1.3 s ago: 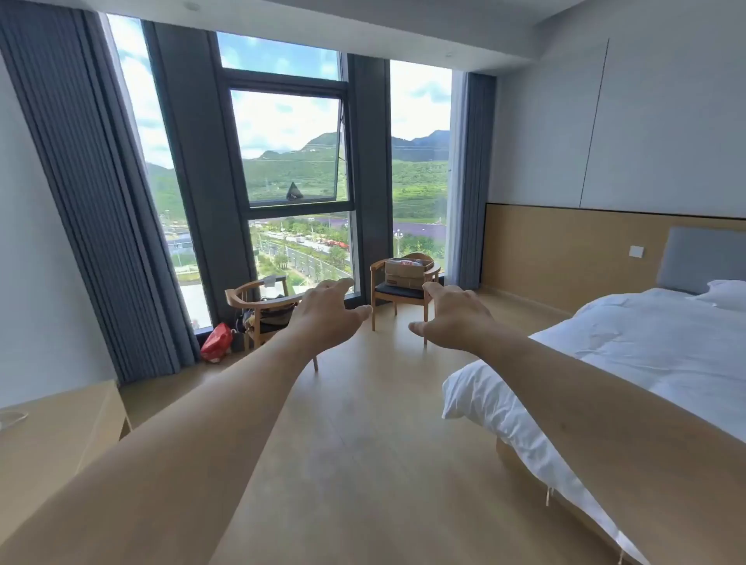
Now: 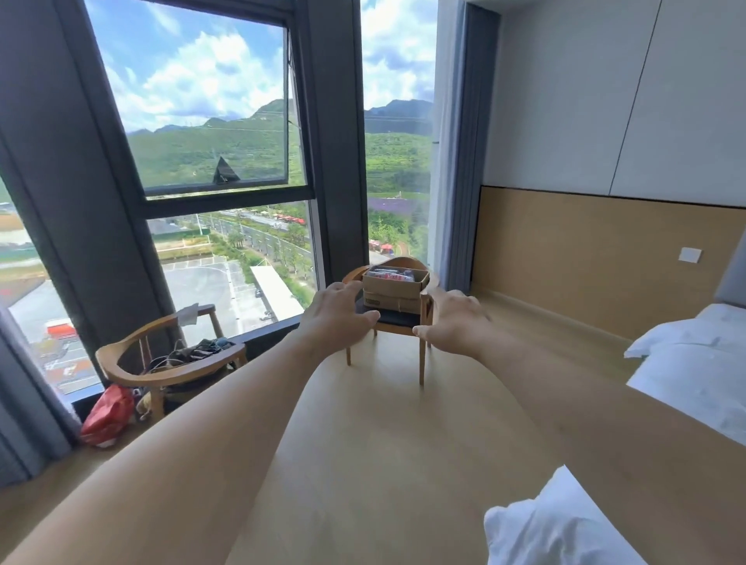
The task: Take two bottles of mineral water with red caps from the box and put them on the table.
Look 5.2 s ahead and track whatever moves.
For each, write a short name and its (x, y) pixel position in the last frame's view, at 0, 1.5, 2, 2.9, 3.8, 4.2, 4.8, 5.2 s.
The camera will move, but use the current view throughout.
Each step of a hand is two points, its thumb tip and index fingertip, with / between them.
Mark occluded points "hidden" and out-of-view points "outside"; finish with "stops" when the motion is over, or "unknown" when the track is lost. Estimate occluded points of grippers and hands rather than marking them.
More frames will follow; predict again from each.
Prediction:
red-capped water bottle: hidden hidden (378, 281) (378, 281) (379, 277) (383, 254) (364, 218) (332, 209)
red-capped water bottle: hidden (403, 282) (403, 282) (403, 282) (401, 278) (399, 256) (386, 217) (353, 208)
left hand: (377, 310)/(361, 280) (368, 226)/(365, 220) (380, 237)/(378, 232) (380, 273)/(384, 270) (379, 276)/(381, 273) (386, 250)/(383, 252) (371, 210)/(367, 215) (339, 204)/(337, 206)
right hand: (413, 326)/(427, 290) (380, 231)/(388, 222) (389, 242)/(394, 237) (396, 275)/(397, 275) (394, 277)/(397, 276) (392, 253)/(399, 251) (378, 211)/(384, 213) (344, 206)/(345, 206)

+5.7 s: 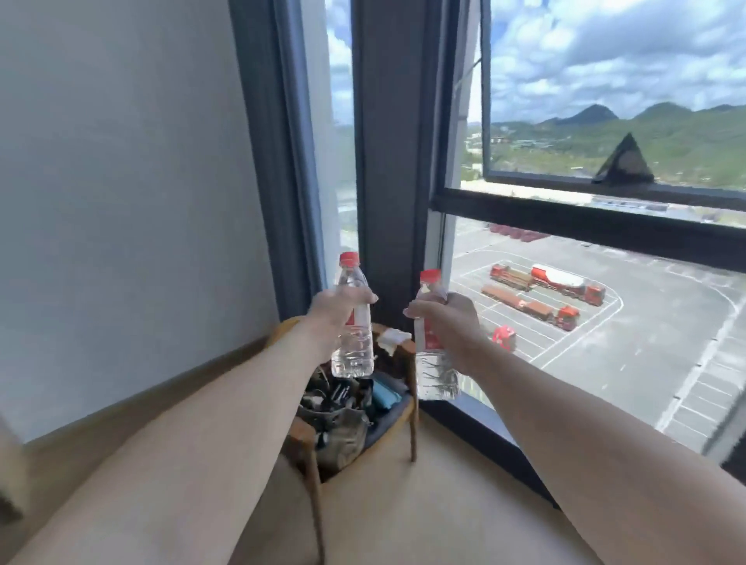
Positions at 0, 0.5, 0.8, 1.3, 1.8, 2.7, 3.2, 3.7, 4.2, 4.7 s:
red-capped water bottle: (351, 317) outside outside outside hidden outside outside outside outside outside
red-capped water bottle: (434, 337) (60, 364) outside outside outside outside outside outside outside outside
left hand: (377, 300)/(367, 296) outside outside outside outside outside outside outside outside outside
right hand: (406, 315)/(415, 311) (10, 353)/(35, 341) outside outside outside outside outside outside outside outside

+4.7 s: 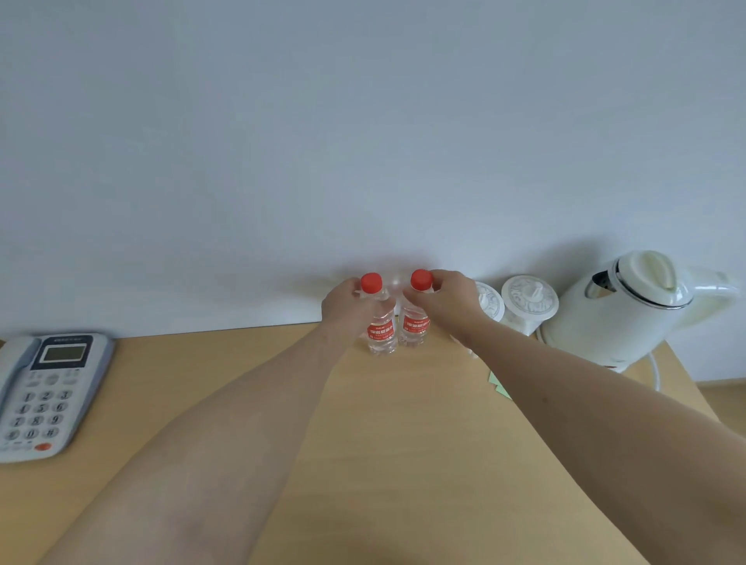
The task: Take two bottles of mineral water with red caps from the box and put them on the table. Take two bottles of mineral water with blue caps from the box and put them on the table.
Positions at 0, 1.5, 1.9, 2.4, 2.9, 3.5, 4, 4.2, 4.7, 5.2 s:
red-capped water bottle: (378, 318) (337, 345) (337, 345) hidden hidden hidden hidden hidden hidden hidden
left hand: (391, 296)/(374, 288) (428, 286)/(415, 241) (629, 419)/(643, 332) unknown
right hand: (407, 289)/(418, 293) (466, 306)/(497, 264) (670, 489)/outside unknown

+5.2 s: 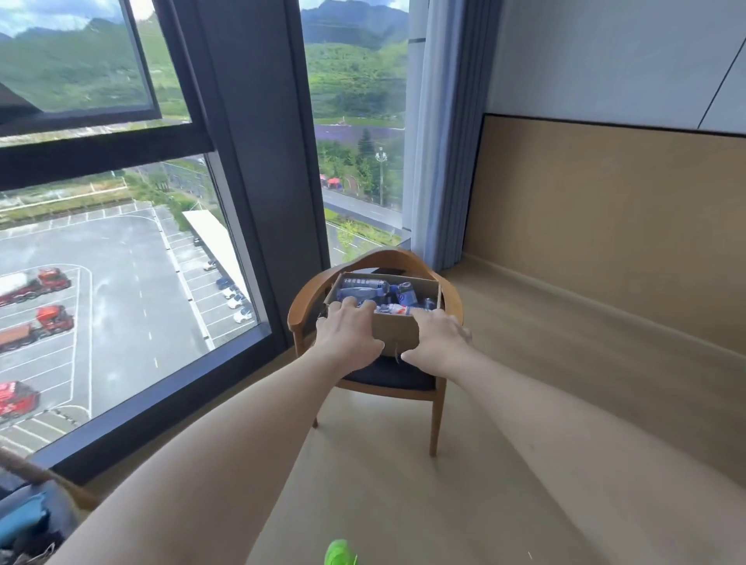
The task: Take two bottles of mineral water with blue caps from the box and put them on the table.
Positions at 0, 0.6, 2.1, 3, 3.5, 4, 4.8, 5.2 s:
blue-capped water bottle: (359, 295) (359, 295) (359, 295) (356, 285) (344, 285) (344, 283) (356, 280) (363, 288)
left hand: (380, 341)/(373, 307) (355, 267)/(356, 250) (358, 298)/(365, 287) (361, 283)/(361, 284) (357, 279)/(352, 285) (357, 278)/(351, 284) (368, 275)/(364, 281) (375, 284)/(370, 289)
right hand: (398, 352)/(409, 313) (372, 279)/(385, 264) (374, 299)/(381, 301) (383, 300)/(384, 300) (384, 301)/(387, 300) (375, 305)/(381, 305) (407, 292)/(413, 289) (417, 306)/(426, 299)

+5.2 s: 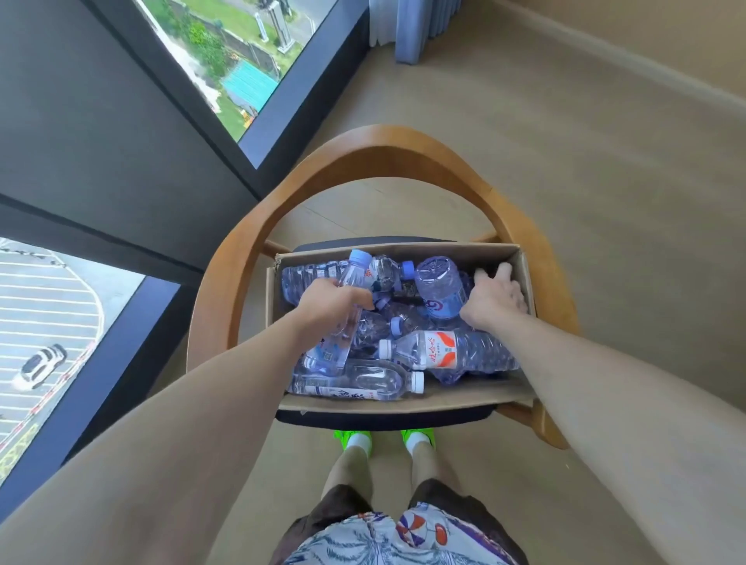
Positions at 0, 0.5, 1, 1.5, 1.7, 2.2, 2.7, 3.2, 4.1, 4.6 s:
blue-capped water bottle: (340, 315) (353, 318) (341, 292) (287, 207) (264, 140) (532, 85) hidden hidden hidden hidden
blue-capped water bottle: (490, 305) (490, 305) (475, 295) (413, 157) (421, 41) outside hidden hidden hidden hidden
left hand: (370, 303)/(356, 305) (384, 307)/(366, 309) (384, 278)/(367, 276) (337, 176)/(323, 183) (324, 93)/(310, 118) (665, 48)/(617, 59) unknown
right hand: (468, 313)/(480, 275) (472, 311)/(487, 279) (464, 274)/(478, 273) (434, 164)/(397, 158) (412, 55)/(366, 70) outside unknown

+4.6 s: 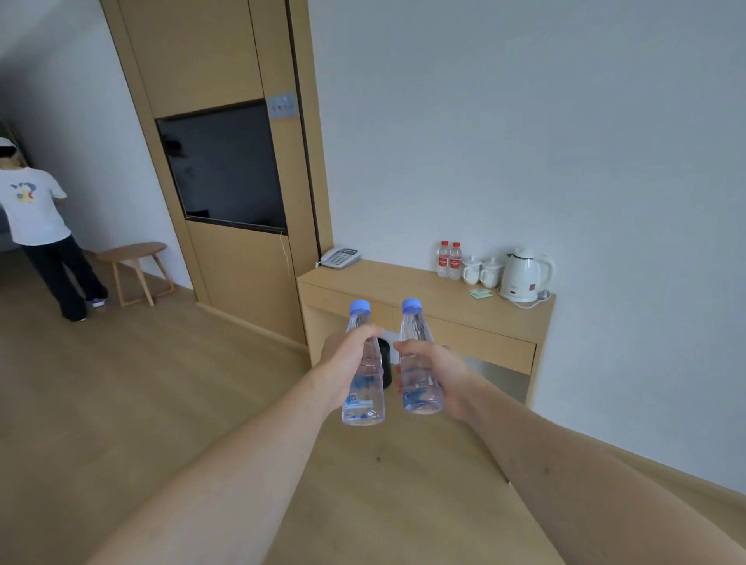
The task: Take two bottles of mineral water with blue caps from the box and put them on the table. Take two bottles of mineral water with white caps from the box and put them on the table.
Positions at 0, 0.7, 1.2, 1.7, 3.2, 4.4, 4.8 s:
blue-capped water bottle: (362, 365) (370, 259) (356, 229) (378, 227) (412, 241) (407, 230) (407, 230)
blue-capped water bottle: (418, 359) (400, 259) (383, 235) (398, 230) (419, 239) stops
left hand: (383, 332)/(379, 343) (376, 236)/(381, 255) (369, 221)/(371, 232) (391, 221)/(389, 228) (422, 246)/(418, 247) (424, 234)/(426, 230) (449, 234)/(457, 229)
right hand: (394, 352)/(399, 364) (403, 242)/(393, 262) (390, 227)/(386, 240) (402, 225)/(405, 231) (426, 246)/(431, 242) (432, 240)/(439, 239) (452, 242)/(463, 240)

